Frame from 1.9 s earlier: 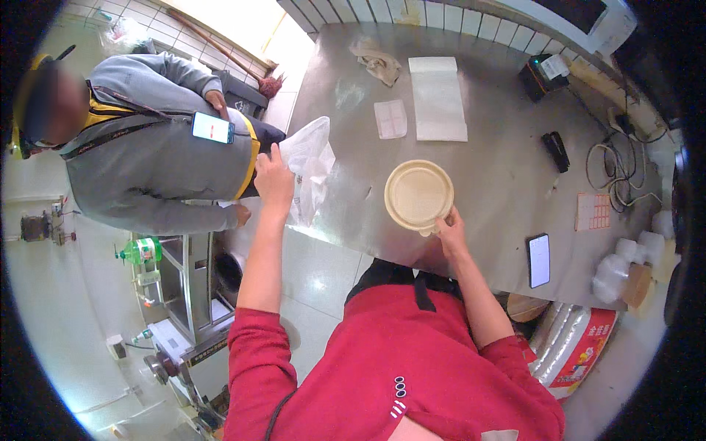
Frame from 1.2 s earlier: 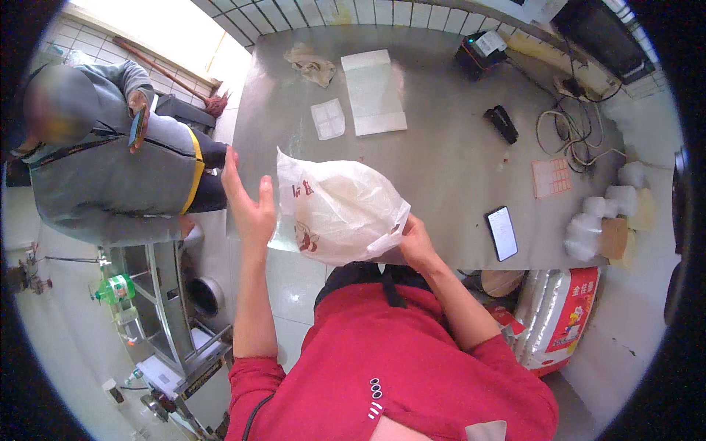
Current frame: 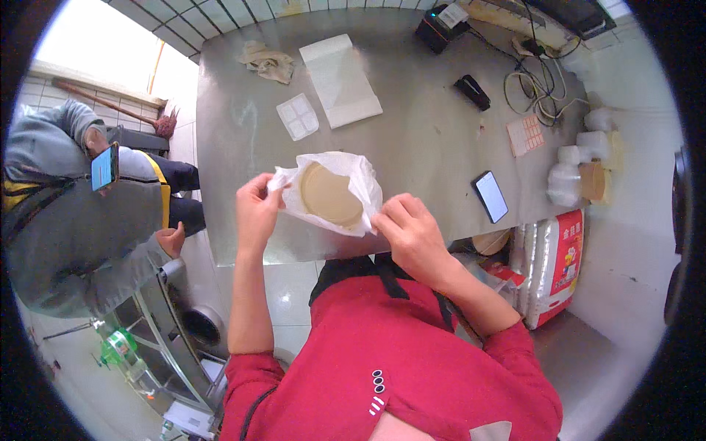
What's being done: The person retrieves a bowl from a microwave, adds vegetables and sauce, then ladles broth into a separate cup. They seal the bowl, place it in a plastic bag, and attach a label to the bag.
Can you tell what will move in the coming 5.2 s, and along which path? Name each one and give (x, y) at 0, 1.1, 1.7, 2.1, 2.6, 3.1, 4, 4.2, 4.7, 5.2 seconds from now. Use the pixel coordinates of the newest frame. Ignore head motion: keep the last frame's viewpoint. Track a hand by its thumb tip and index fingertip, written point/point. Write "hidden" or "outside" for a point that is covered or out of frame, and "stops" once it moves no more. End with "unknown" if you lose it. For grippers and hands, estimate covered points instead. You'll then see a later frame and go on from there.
white plastic bag: (329, 193) (315, 170) (315, 170) (315, 170) (315, 170) (315, 170) hidden hidden hidden hidden
small clear plastic cup: hidden hidden hidden hidden hidden (445, 319) outside outside outside outside
left hand: (283, 186)/(288, 187) (426, 262)/(426, 255) (439, 245)/(426, 247) (454, 237)/(447, 240) (478, 242)/(470, 241) (458, 325)/(432, 314) outside outside outside outside
right hand: (386, 233)/(380, 224) (438, 309)/(438, 308) (546, 208)/(548, 202) (577, 142)/(576, 132) (589, 145)/(592, 126) (448, 321)/(433, 298) outside outside (307, 428)/(307, 427) outside

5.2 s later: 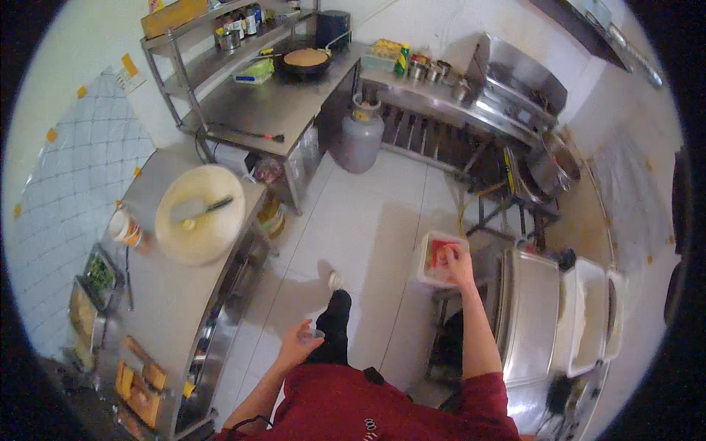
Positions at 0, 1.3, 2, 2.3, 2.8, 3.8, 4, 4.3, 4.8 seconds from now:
small clear plastic cup: (310, 334) (339, 100) (360, 112) (405, 110) (483, 111) (521, 105) (526, 104) stops
metal ladle with wooden handle: hidden hidden hidden (535, 84) (535, 84) (563, 104) (560, 128) (553, 130) (556, 134)
round electric griddle lid: (306, 57) (303, 27) (321, 48) hidden hidden hidden hidden hidden hidden
left hand: (322, 342)/(312, 322) (347, 102)/(328, 99) (370, 117)/(362, 106) (411, 118)/(409, 105) (484, 117)/(487, 109) (519, 104)/(527, 110) (523, 105)/(532, 107) (527, 104)/(534, 105) (528, 103)/(534, 101)
right hand: (446, 252)/(443, 257) (303, 24)/(301, 21) (399, 124)/(401, 128) (476, 149)/(477, 152) (517, 98)/(517, 102) (557, 102)/(557, 102) (553, 127)/(555, 127) (549, 130)/(553, 132) (550, 133)/(554, 134)

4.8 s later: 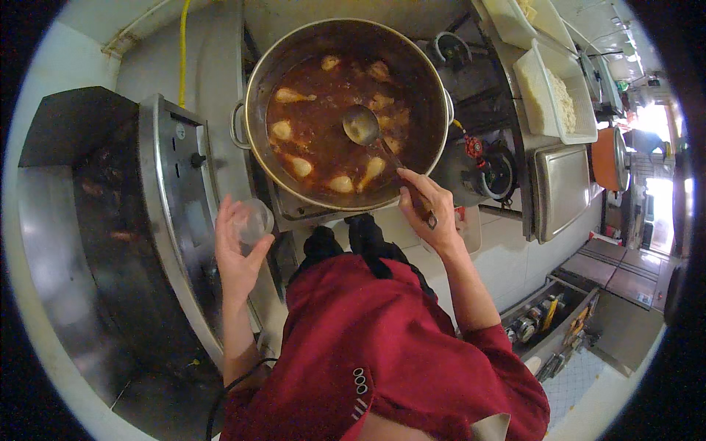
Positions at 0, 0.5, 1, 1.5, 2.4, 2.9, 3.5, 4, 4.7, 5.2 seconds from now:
small clear plastic cup: (252, 220) (253, 190) (266, 175) (255, 187) (325, 161) (322, 156) (293, 162) (250, 188) (229, 229) (241, 264)
metal ladle with wooden handle: (386, 152) (393, 155) (403, 154) (391, 173) (417, 165) (409, 166) (413, 146) (374, 153) (234, 194) (100, 176)
left hand: (269, 239)/(230, 198) (268, 207)/(232, 164) (280, 190)/(247, 147) (269, 203)/(235, 163) (345, 176)/(296, 115) (343, 174)/(280, 113) (313, 179)/(252, 128) (271, 201)/(210, 166) (255, 235)/(195, 215) (262, 270)/(211, 253)
right hand: (404, 195)/(401, 174) (444, 176)/(435, 165) (438, 203)/(436, 180) (423, 198)/(419, 186) (514, 220)/(501, 195) (490, 248)/(488, 220) (493, 185)/(483, 169) (414, 214)/(397, 193) (291, 167)/(264, 160) (164, 153)/(140, 166)

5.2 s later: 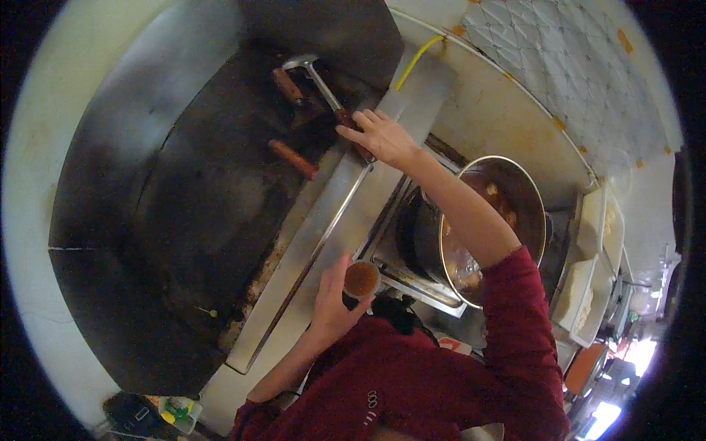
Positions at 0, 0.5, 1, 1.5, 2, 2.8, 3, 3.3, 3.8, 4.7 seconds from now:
small clear plastic cup: (361, 280) (422, 298) (494, 403) outside outside (553, 433) (562, 428) (574, 419) (585, 410) (591, 406)
metal ladle with wooden handle: (328, 95) (383, 132) hidden hidden hidden hidden hidden hidden hidden hidden
left hand: (370, 296)/(344, 251) (415, 314)/(428, 273) (482, 406)/(514, 393) outside outside (549, 433)/(558, 431) (558, 429)/(566, 427) (570, 420)/(578, 417) (582, 410)/(589, 408) (589, 407)/(594, 404)
right hand: (364, 138)/(339, 124) (436, 340)/(440, 327) (387, 428)/(386, 426) outside (400, 436)/(396, 434) outside (484, 438)/(479, 440) (513, 430)/(509, 431) (565, 424)/(564, 422) (568, 434)/(567, 435)

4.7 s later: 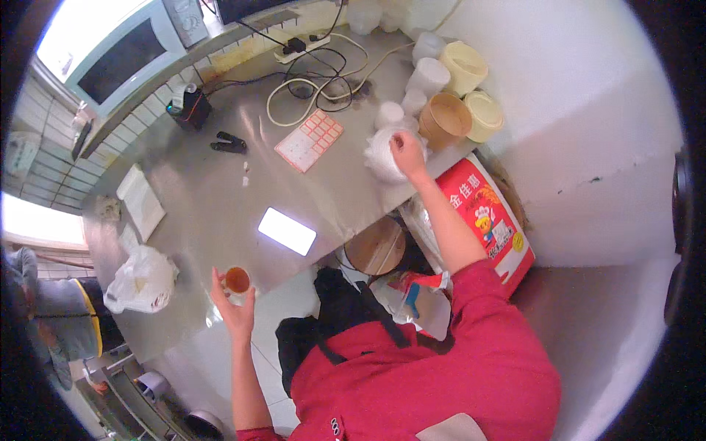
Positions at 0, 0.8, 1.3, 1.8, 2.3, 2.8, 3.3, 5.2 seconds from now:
small clear plastic cup: (236, 281) (230, 207) (229, 210) (231, 211) hidden hidden hidden (232, 211)
small clear cup lid: hidden hidden (246, 199) (230, 209) hidden hidden hidden (231, 209)
left hand: (252, 292)/(214, 269) (248, 223)/(222, 204) (245, 234)/(223, 220) (235, 233)/(225, 222) (249, 199)/(238, 185) (254, 202)/(242, 183) (247, 207)/(231, 191) (238, 228)/(224, 212)
right hand: (390, 141)/(394, 135) (402, 117)/(413, 99) (260, 196)/(256, 193) (249, 198)/(250, 195) (290, 196)/(290, 198) (262, 181)/(263, 182) (269, 199)/(273, 198) (278, 197)/(283, 204)

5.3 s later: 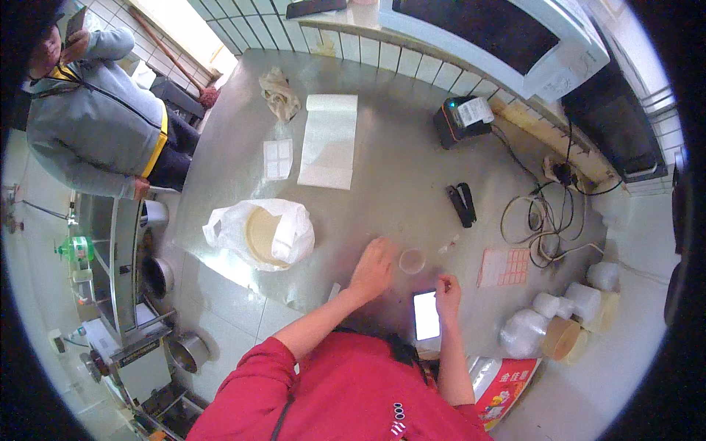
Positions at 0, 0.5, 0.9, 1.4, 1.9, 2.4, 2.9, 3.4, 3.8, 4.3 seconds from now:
white paper roll: hidden hidden hidden hidden hidden hidden outside outside outside (320, 1)
left hand: (391, 266)/(394, 246) (377, 212)/(371, 218) (379, 266)/(378, 268) (375, 265)/(379, 261) (360, 257)/(362, 255) (388, 270)/(386, 268) (385, 302)/(374, 304) (356, 310)/(358, 315) (314, 303)/(320, 300) (324, 306)/(331, 302)
right hand: (441, 277)/(438, 280) (406, 264)/(406, 268) (423, 265)/(439, 256) (458, 221)/(477, 205) (465, 234)/(468, 229) (413, 303)/(410, 304) (428, 294)/(426, 302) (369, 92)/(367, 77) outside (320, 19)/outside

